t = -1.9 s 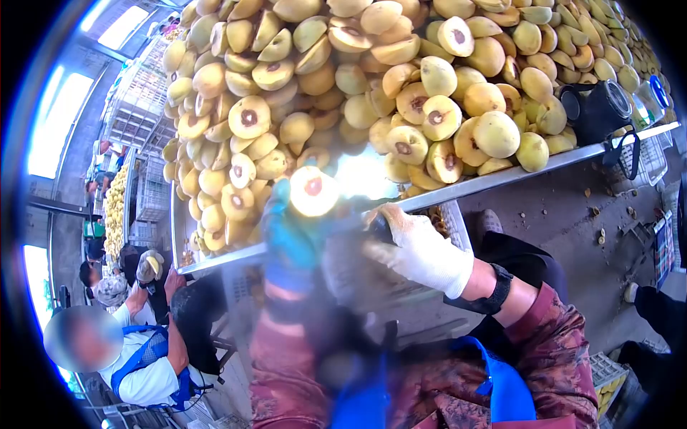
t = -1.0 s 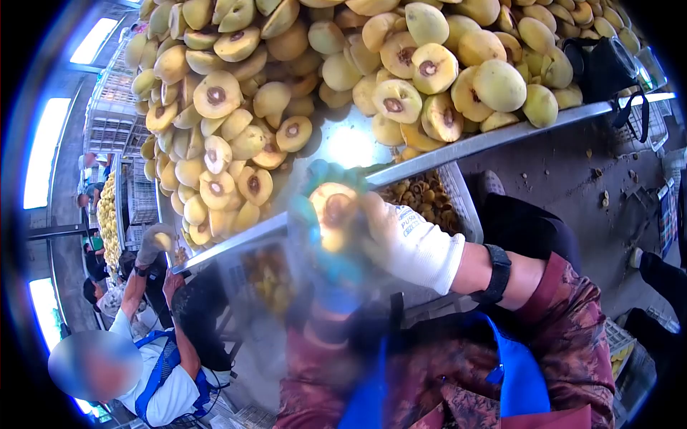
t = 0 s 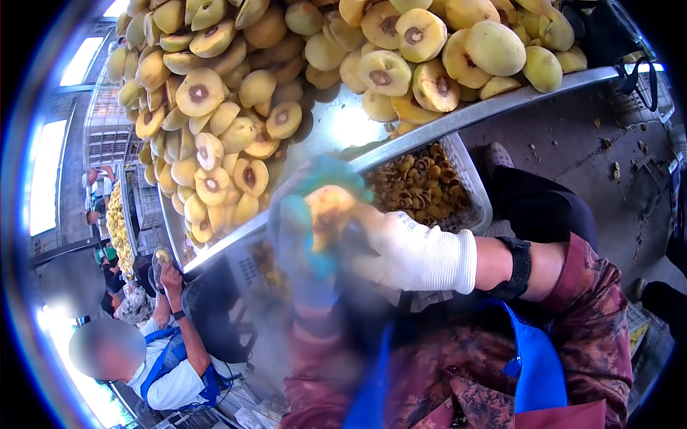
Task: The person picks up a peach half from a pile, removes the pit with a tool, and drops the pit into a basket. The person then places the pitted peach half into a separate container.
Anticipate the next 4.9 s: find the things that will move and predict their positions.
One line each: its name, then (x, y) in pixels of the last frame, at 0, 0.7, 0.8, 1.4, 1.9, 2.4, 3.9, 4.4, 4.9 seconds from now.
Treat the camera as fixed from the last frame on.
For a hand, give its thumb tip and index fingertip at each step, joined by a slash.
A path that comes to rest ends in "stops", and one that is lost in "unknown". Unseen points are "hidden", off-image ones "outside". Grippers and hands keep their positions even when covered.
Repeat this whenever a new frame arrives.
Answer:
black-handled pitting knife: (352, 238) (379, 276) (373, 269) hidden hidden (352, 188) (352, 248) (376, 273) (354, 244)
yellow peach half: (328, 212) (340, 222) (333, 216) hidden hidden hidden hidden hidden hidden
small yellow peach half: (283, 119) (283, 119) (283, 119) (283, 119) (284, 133) (285, 156) (338, 209) (340, 222) (329, 205)
left hand: (289, 209)/(317, 165) (292, 223)/(339, 183) (276, 210)/(328, 168) (240, 174)/(220, 161) (297, 131)/(284, 97) (260, 146)/(291, 125) (309, 199)/(339, 174) (311, 223)/(351, 182) (295, 197)/(329, 169)
right hand: (356, 261)/(355, 227) (358, 303)/(367, 297) (352, 300)/(361, 294) (396, 233)/(390, 227) (381, 256)/(375, 240) (340, 218)/(348, 181) (355, 267)/(357, 234) (352, 299)/(365, 299) (357, 257)/(357, 229)

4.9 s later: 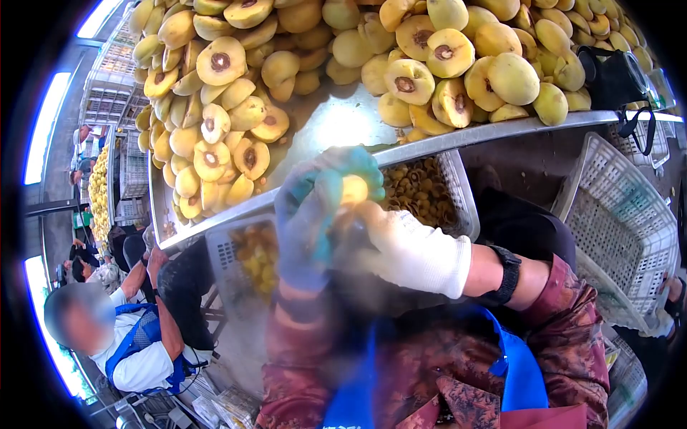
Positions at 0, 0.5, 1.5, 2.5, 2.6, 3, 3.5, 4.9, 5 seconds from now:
black-handled pitting knife: (356, 238) (360, 225) (369, 200) (377, 167) hidden hidden hidden (351, 191) (348, 194)
large yellow peach half: hidden hidden hidden (345, 177) hidden hidden hidden (310, 185) (308, 187)
left hand: (320, 179)/(351, 160) (312, 180)/(321, 172) (299, 120)/(286, 87) (313, 164)/(329, 132) (343, 171)/(345, 140) (328, 177)/(351, 158) (316, 176)/(328, 153) (250, 176)/(294, 140) (259, 182)/(292, 144)
right hand: (358, 251)/(361, 224) (383, 209)/(381, 198) (374, 211)/(374, 185) (369, 180)/(367, 150) (368, 181)/(363, 169) (372, 180)/(359, 156) (364, 197)/(350, 164) (336, 212)/(353, 183) (339, 213)/(351, 183)

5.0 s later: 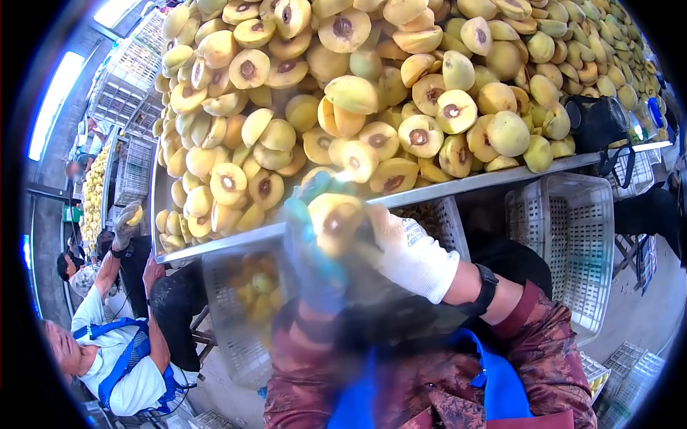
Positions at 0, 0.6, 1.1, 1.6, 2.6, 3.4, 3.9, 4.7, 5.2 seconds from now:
black-handled pitting knife: (365, 231) (358, 244) (362, 258) (369, 255) (381, 268) (393, 296) (379, 264) (389, 233) (395, 215)
large yellow peach half: (334, 222) (341, 226) (352, 233) (357, 225) (359, 231) (374, 250) (368, 226) hidden hidden
left hand: (294, 212)/(319, 182) (323, 229)/(318, 198) (322, 216)/(337, 193) (342, 221)/(349, 187) (372, 236)/(354, 194) (389, 266)/(391, 223) (352, 219)/(362, 191) (325, 192)/(301, 163) (315, 192)/(310, 163)
right hand: (356, 246)/(368, 221) (355, 251)/(357, 230) (357, 276)/(357, 248) (359, 278)/(356, 262) (363, 290)/(370, 286) (382, 316)/(396, 314) (381, 288)/(373, 256) (404, 248)/(400, 239) (382, 237)/(390, 209)

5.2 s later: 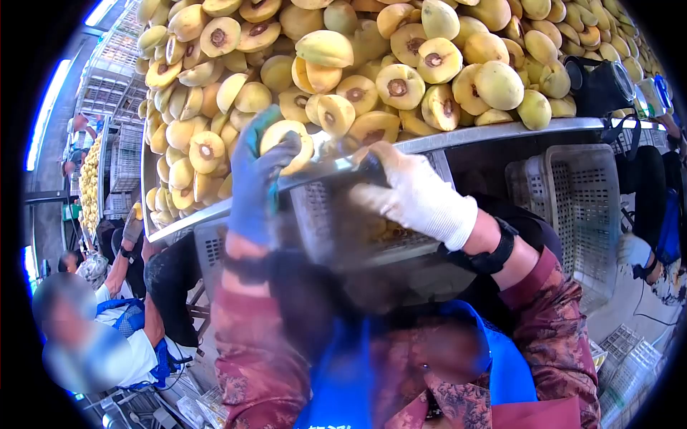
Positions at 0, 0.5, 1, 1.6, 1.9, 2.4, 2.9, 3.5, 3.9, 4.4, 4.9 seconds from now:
black-handled pitting knife: (370, 169) (338, 190) (331, 200) (334, 214) (333, 219) (335, 234) (336, 236) (348, 249) (347, 245) (359, 217) hidden
yellow peach half: (287, 147) (300, 177) (308, 179) (313, 191) (317, 190) (332, 196) (334, 194) (325, 199) (320, 190) (260, 210) (316, 205)
left hand: (286, 151)/(282, 122) (251, 158)/(294, 131) (286, 174)/(294, 144) (292, 183)/(302, 154) (283, 178)/(303, 152) (318, 176)/(333, 162) (336, 182)/(348, 164) (292, 180)/(343, 160) (282, 169)/(325, 148) (219, 184)/(260, 165) (298, 197)/(309, 174)
right hand: (356, 194)/(365, 164) (330, 211)/(345, 183) (327, 217)/(335, 193) (330, 233)/(339, 207) (328, 237)/(335, 210) (330, 254)/(329, 239) (331, 260)/(332, 246) (339, 271)/(353, 271) (325, 271)/(335, 266) (375, 214)/(373, 207) (354, 230)/(348, 214)

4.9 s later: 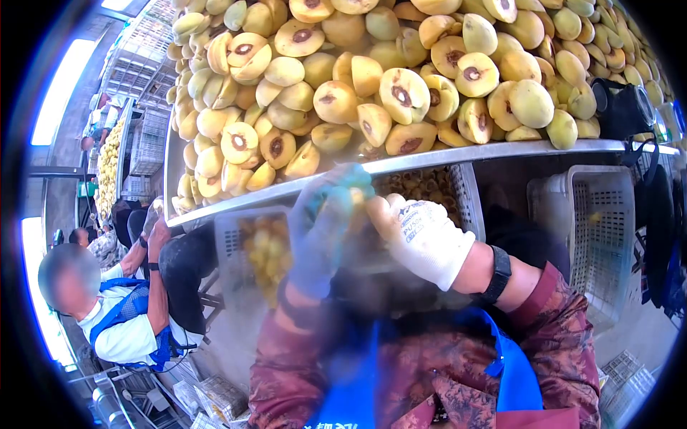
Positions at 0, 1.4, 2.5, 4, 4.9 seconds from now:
black-handled pitting knife: hidden (404, 162) (410, 177) (392, 189) (371, 215)
yellow peach half: (303, 161) (364, 186) (373, 202) (355, 180) (347, 197)
left hand: (338, 194)/(349, 174) (373, 228)/(340, 156) (346, 192)/(350, 172) (332, 159)/(353, 138) (311, 189)/(347, 157)
right hand: (385, 233)/(381, 217) (381, 166)/(363, 170) (378, 199)/(378, 173) (372, 203)/(377, 160) (362, 232)/(367, 197)

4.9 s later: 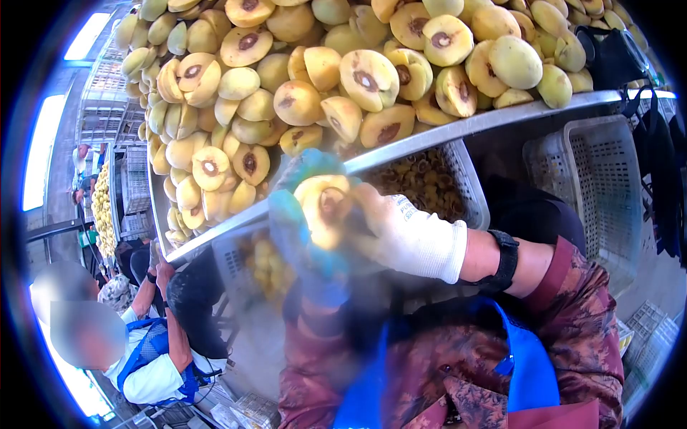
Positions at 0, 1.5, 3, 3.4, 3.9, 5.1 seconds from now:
black-handled pitting knife: (356, 221) (367, 245) hidden hidden (378, 204) (362, 215)
yellow peach half: (325, 208) (349, 205) (301, 233) hidden hidden hidden
blemished yellow peach half: (297, 103) (297, 103) (297, 103) (297, 103) (261, 114) (336, 202)
left hand: (276, 213)/(315, 164) (354, 205)/(363, 171) (271, 215)/(280, 189) (263, 181)/(223, 144) (283, 126)/(250, 86) (316, 199)/(309, 165)
right hand: (351, 242)/(349, 201) (361, 277)/(365, 260) (391, 220)/(390, 214) (406, 209)/(401, 200) (386, 218)/(380, 197) (361, 237)/(367, 208)

